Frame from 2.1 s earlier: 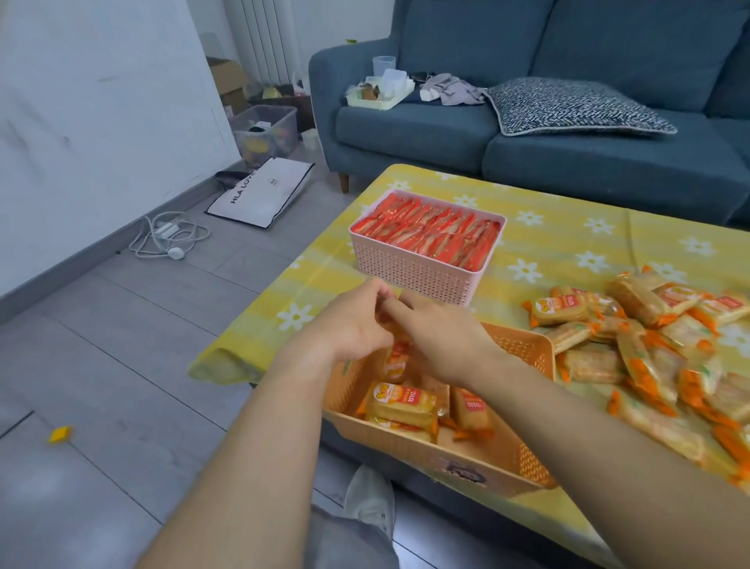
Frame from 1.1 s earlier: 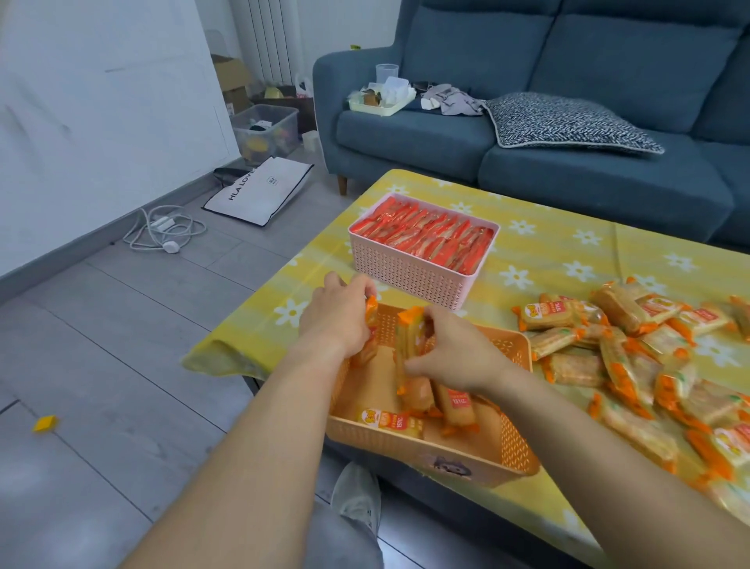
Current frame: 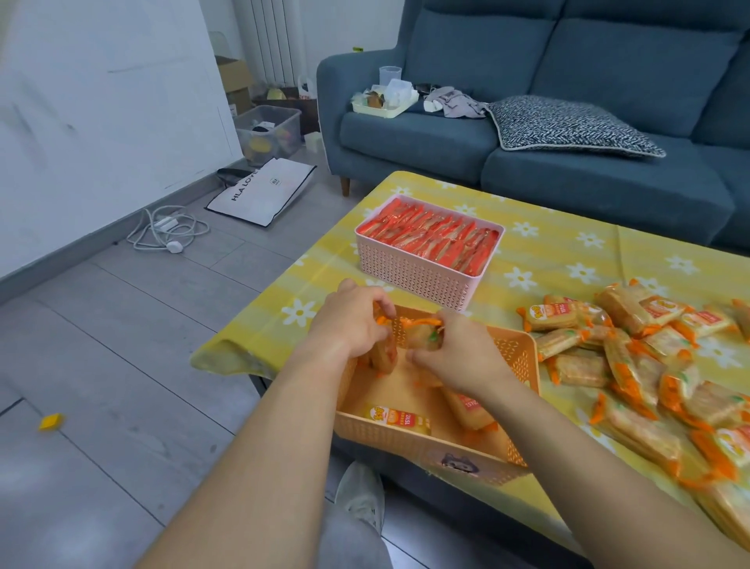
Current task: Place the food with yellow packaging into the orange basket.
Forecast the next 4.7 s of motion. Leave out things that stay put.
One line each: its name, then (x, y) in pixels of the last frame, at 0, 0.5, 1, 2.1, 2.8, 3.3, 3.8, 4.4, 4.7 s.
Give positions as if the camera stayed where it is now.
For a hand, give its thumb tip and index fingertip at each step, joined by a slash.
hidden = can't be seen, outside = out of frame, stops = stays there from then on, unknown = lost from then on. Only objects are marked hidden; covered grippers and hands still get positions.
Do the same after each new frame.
yellow snack packet with orange ends: (418, 337) (401, 340) (407, 354) (406, 366) (423, 358) (427, 362) hidden hidden hidden
yellow snack packet with orange ends: (469, 407) (469, 407) (469, 407) (425, 358) (452, 355) (455, 360) (437, 366) (441, 352) (441, 358)
yellow snack packet with orange ends: (397, 419) (397, 419) (397, 419) (397, 419) (397, 419) (397, 419) (397, 419) (399, 414) (468, 392)
yellow snack packet with orange ends: (383, 345) (382, 353) (387, 360) hidden hidden hidden hidden hidden hidden
left hand: (394, 331)/(395, 316) (382, 314)/(395, 307) (407, 330)/(407, 306) (422, 338)/(423, 314) (422, 341)/(417, 334) (423, 338)/(416, 334) (437, 352)/(445, 336) (436, 357)/(439, 340) (433, 355)/(439, 340)
right hand: (406, 351)/(427, 335) (400, 365)/(403, 364) (458, 359)/(450, 355) (431, 357)/(421, 321) (471, 345)/(462, 327) (454, 332)/(479, 339) (455, 354)/(440, 353) (411, 426)/(413, 410) (483, 399)/(480, 377)

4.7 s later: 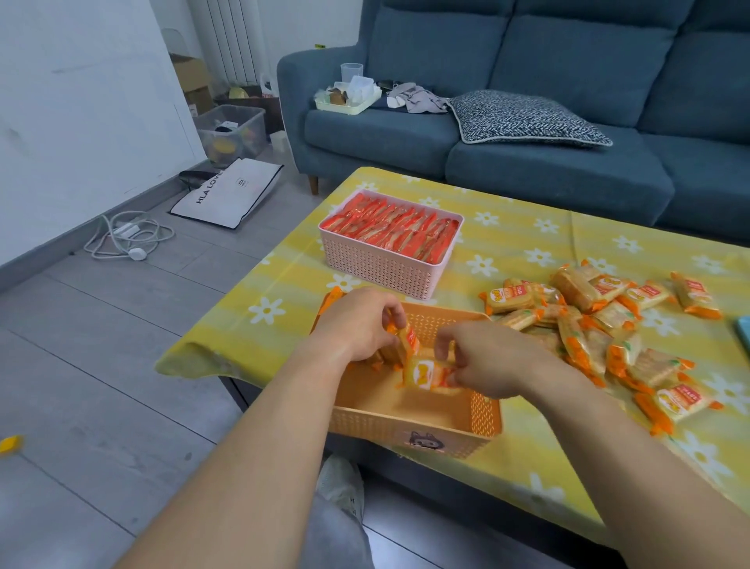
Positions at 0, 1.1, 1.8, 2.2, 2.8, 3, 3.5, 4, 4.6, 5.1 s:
yellow snack packet with orange ends: (431, 374) (419, 345) (419, 345) (419, 345) (419, 345) (419, 345) hidden hidden hidden hidden
large bunch of yellow snack packets: hidden (623, 376) (660, 363) (648, 347) (680, 319) (679, 303) (481, 325) (405, 379) hidden hidden
yellow snack packet with orange ends: hidden hidden hidden hidden hidden hidden hidden hidden (383, 371) (397, 350)
left hand: (398, 341)/(402, 326) (576, 359)/(576, 342) (635, 344)/(591, 310) (643, 344)/(586, 326) (691, 319)/(658, 282) (680, 310)/(655, 265) (498, 324)/(465, 288) (376, 323)/(368, 315) (369, 366)/(351, 352) (358, 370)/(357, 363)
right hand: (445, 379)/(441, 358) (596, 332)/(589, 338) (721, 383)/(726, 391) (656, 325)/(677, 351) (671, 320)/(678, 310) (666, 306)/(684, 291) (475, 325)/(487, 309) (466, 338)/(464, 320) (395, 365)/(384, 349) (405, 332)/(429, 334)

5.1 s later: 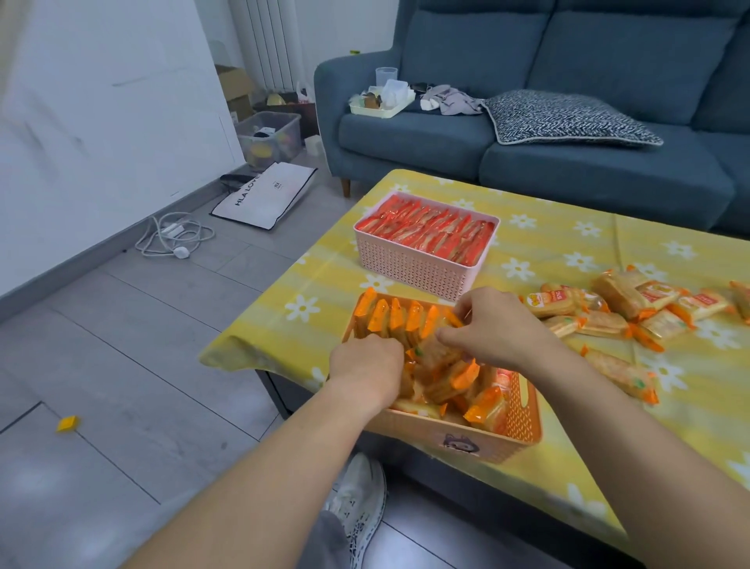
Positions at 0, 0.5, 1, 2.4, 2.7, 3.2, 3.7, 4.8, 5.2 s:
yellow snack packet with orange ends: hidden (329, 294) (338, 309) (383, 360) (381, 360) hidden hidden hidden hidden
yellow snack packet with orange ends: (434, 350) (372, 359) (351, 358) hidden hidden hidden hidden hidden hidden
yellow snack packet with orange ends: (416, 409) (416, 409) (416, 409) (394, 397) (403, 373) (401, 362) (399, 370) hidden hidden
yellow snack packet with orange ends: hidden hidden hidden hidden hidden (416, 404) (423, 398) (406, 376) (415, 359)
left hand: (391, 369)/(389, 362) (331, 292)/(323, 281) (371, 322)/(354, 304) (374, 343)/(381, 339) (367, 339)/(378, 334) (399, 350)/(395, 332) (402, 350)/(388, 336) (408, 340)/(410, 336) (433, 357)/(417, 333)
right hand: (440, 333)/(464, 335) (366, 339)/(398, 350) (419, 341)/(397, 335) (402, 399)/(415, 397) (416, 394)/(415, 368) (416, 364)/(406, 362) (439, 394)/(408, 371) (431, 358)/(425, 328) (412, 382)/(426, 354)

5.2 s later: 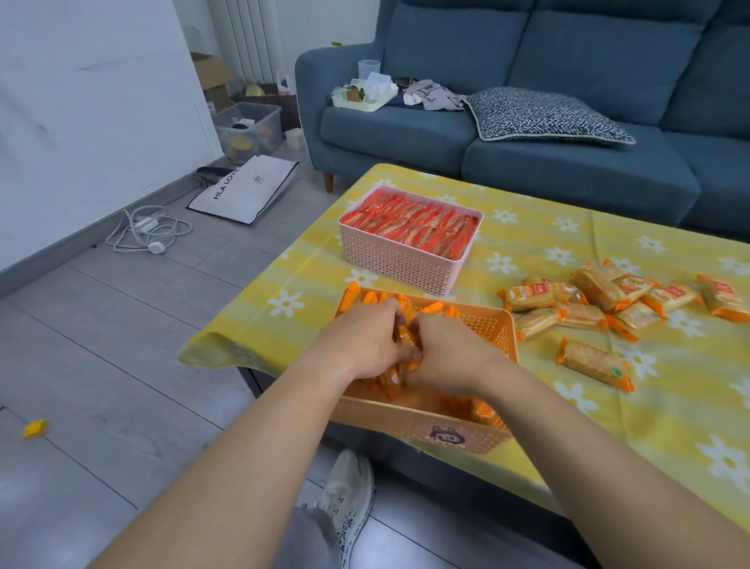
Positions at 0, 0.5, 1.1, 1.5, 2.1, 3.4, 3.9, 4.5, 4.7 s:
yellow snack packet with orange ends: (404, 352) (405, 364) (416, 374) (412, 382) (412, 382) (403, 360) (413, 337) (426, 361) (429, 353)
yellow snack packet with orange ends: hidden hidden (469, 382) (451, 359) (438, 365) hidden hidden hidden hidden
left hand: (420, 350)/(404, 327) (402, 345)/(404, 324) (417, 327)/(421, 323) (406, 310)/(411, 313) (406, 357)/(421, 337) (402, 348)/(407, 338) (417, 314)/(418, 318) (405, 369)/(400, 386) (421, 380)/(405, 387)
right hand: (400, 375)/(413, 348) (421, 359)/(436, 367) (486, 378)/(465, 375) (464, 336)/(481, 347) (459, 341)/(433, 334) (431, 347)/(409, 338) (411, 354)/(397, 300) (438, 370)/(431, 369) (443, 367)/(442, 364)

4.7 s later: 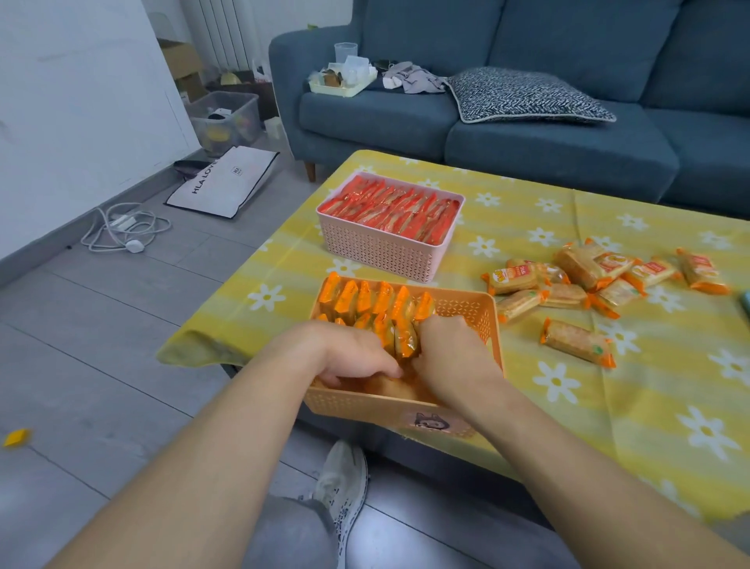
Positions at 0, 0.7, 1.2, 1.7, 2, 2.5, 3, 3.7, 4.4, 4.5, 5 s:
yellow snack packet with orange ends: hidden (416, 349) (430, 301) (416, 276) (416, 270) (448, 283) (460, 308) hidden hidden hidden hidden
yellow snack packet with orange ends: hidden (465, 364) (448, 366) (468, 343) (481, 328) (497, 305) (479, 323) hidden hidden hidden hidden
small bunch of yellow snack packets: (531, 289) (531, 289) (531, 289) (531, 289) (531, 289) (531, 289) (531, 289) (531, 289) (551, 280) (550, 283) (555, 279)
left hand: (403, 368)/(388, 376) (429, 311)/(438, 317) (440, 287)/(440, 248) (423, 255)/(417, 226) (410, 271)/(416, 231) (452, 286)/(460, 233) (455, 315)/(469, 276) (498, 298)/(501, 291) (521, 304)/(504, 273) (523, 283)/(508, 257) (531, 296)/(507, 277)
right hand: (425, 353)/(425, 351) (470, 344)/(450, 325) (468, 310)/(467, 301) (433, 361)/(437, 361) (466, 342)/(460, 315) (507, 296)/(483, 270) (505, 311)/(486, 304) (564, 292)/(534, 282) (577, 296)/(578, 269) (567, 307)/(569, 281) (595, 287)/(606, 279)

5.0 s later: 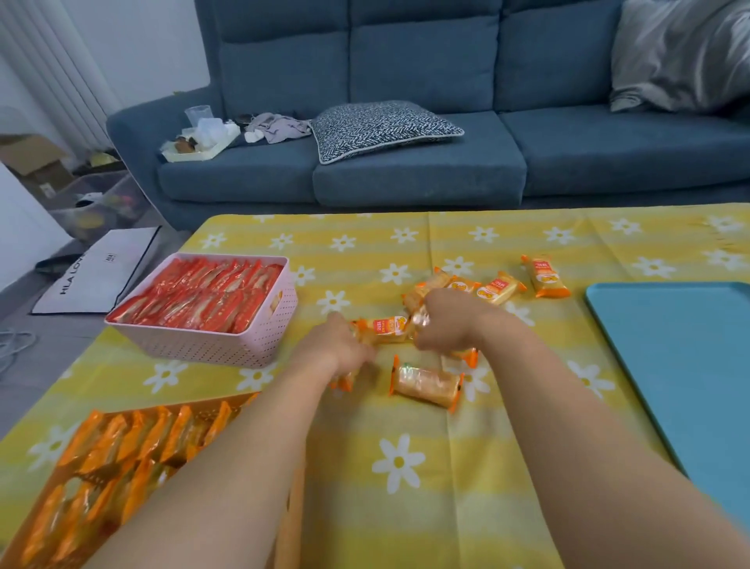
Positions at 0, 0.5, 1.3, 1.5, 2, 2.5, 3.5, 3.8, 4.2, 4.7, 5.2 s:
small bunch of yellow snack packets: (387, 332) (388, 328) (188, 432) (183, 483) (170, 530) hidden hidden hidden hidden hidden hidden
yellow snack packet with orange ends: hidden hidden hidden hidden (141, 518) (79, 515) (68, 537) (80, 528) hidden hidden hidden
yellow snack packet with orange ends: hidden hidden hidden hidden hidden (128, 546) (125, 563) outside outside (97, 544) hidden
yellow snack packet with orange ends: hidden hidden hidden hidden hidden hidden hidden (151, 566) (141, 560) (130, 553) (89, 555)
left hand: (370, 356)/(347, 337) (391, 311)/(368, 311) (182, 395)/(216, 368) (176, 471)/(184, 421) (110, 448)/(116, 440) (80, 497)/(75, 438) outside (72, 538)/(64, 531) (44, 514)/(85, 499) (93, 549)/(69, 530) (66, 559)/(54, 522)
right hand: (418, 337)/(430, 323) (404, 334)/(412, 308) (185, 402)/(227, 390) (161, 489)/(233, 428) (215, 444)/(232, 403) (160, 504)/(119, 461) (155, 527)/(113, 526) (133, 537)/(82, 543) (69, 542)/(13, 565) (132, 510)/(99, 513) (99, 513)/(52, 491)

